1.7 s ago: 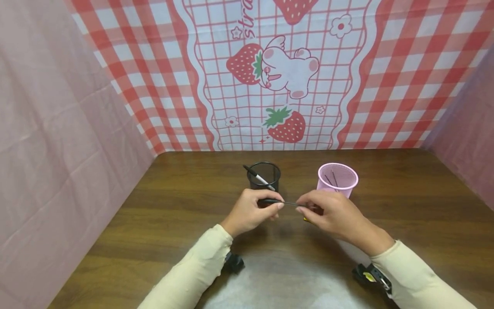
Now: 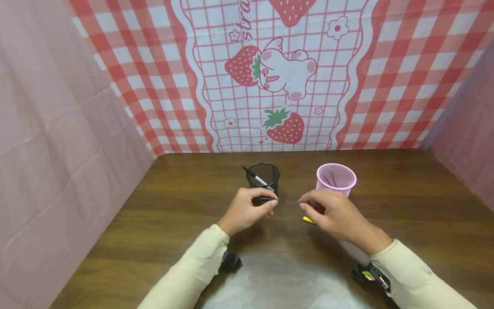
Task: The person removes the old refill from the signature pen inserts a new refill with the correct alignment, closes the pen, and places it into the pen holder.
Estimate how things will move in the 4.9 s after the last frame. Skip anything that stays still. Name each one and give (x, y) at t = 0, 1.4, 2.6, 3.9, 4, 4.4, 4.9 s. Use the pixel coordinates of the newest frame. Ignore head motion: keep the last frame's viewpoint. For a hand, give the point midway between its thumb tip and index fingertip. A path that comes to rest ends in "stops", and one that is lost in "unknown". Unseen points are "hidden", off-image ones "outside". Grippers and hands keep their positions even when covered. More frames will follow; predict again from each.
thin pen refill with clear end: (293, 202) (294, 205) (294, 219) (295, 231) stops
right hand: (305, 206) (305, 209) (301, 220) (306, 233) (306, 233) (306, 232) (304, 226)

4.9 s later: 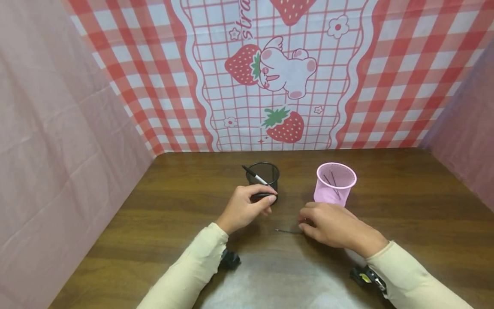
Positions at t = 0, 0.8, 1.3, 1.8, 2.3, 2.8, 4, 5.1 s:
right hand: (304, 225) (308, 216) (309, 202) (325, 176) (330, 173) (329, 172) (330, 178) (332, 180)

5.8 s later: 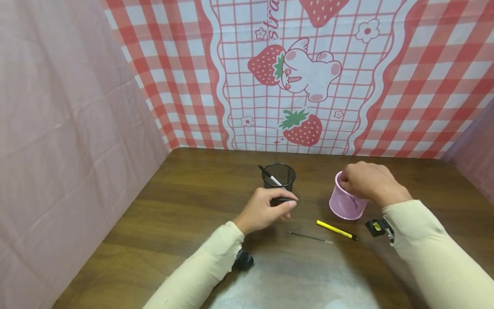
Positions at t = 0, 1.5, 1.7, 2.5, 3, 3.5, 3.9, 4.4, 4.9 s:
thin black pen refill: hidden (353, 188) (353, 187) (359, 175) (360, 174) (357, 175) (354, 177) (348, 183) (344, 186)
right hand: (346, 185) (354, 174) (357, 171) (361, 167) (359, 166) (355, 170) (349, 175) (344, 180) (338, 184)

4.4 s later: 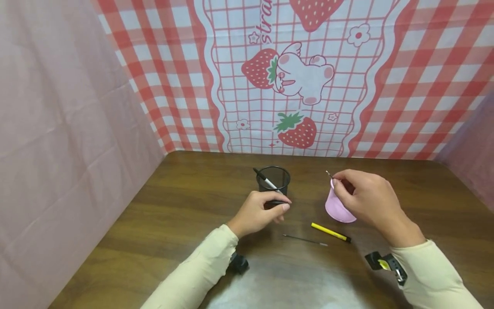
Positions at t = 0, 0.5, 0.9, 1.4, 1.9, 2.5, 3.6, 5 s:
thin black pen refill: (341, 185) (337, 189) (334, 192) (328, 196) (321, 201) (315, 208) (308, 211) (302, 204)
right hand: (338, 182) (332, 186) (328, 190) (322, 195) (316, 202) (308, 209) (305, 212) (311, 208)

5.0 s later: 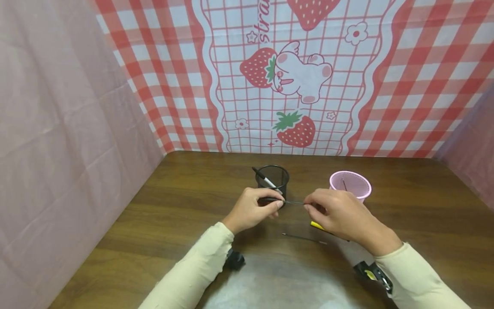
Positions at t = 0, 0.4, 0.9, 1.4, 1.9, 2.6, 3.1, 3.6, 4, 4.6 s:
black pen grip section: (269, 200) (270, 200) (273, 203) (277, 205) (278, 206) (273, 201) stops
left hand: (287, 202) (288, 203) (291, 204) (296, 208) (296, 209) (290, 203) stops
right hand: (310, 206) (309, 207) (303, 210) (301, 210) (299, 213) (305, 208) stops

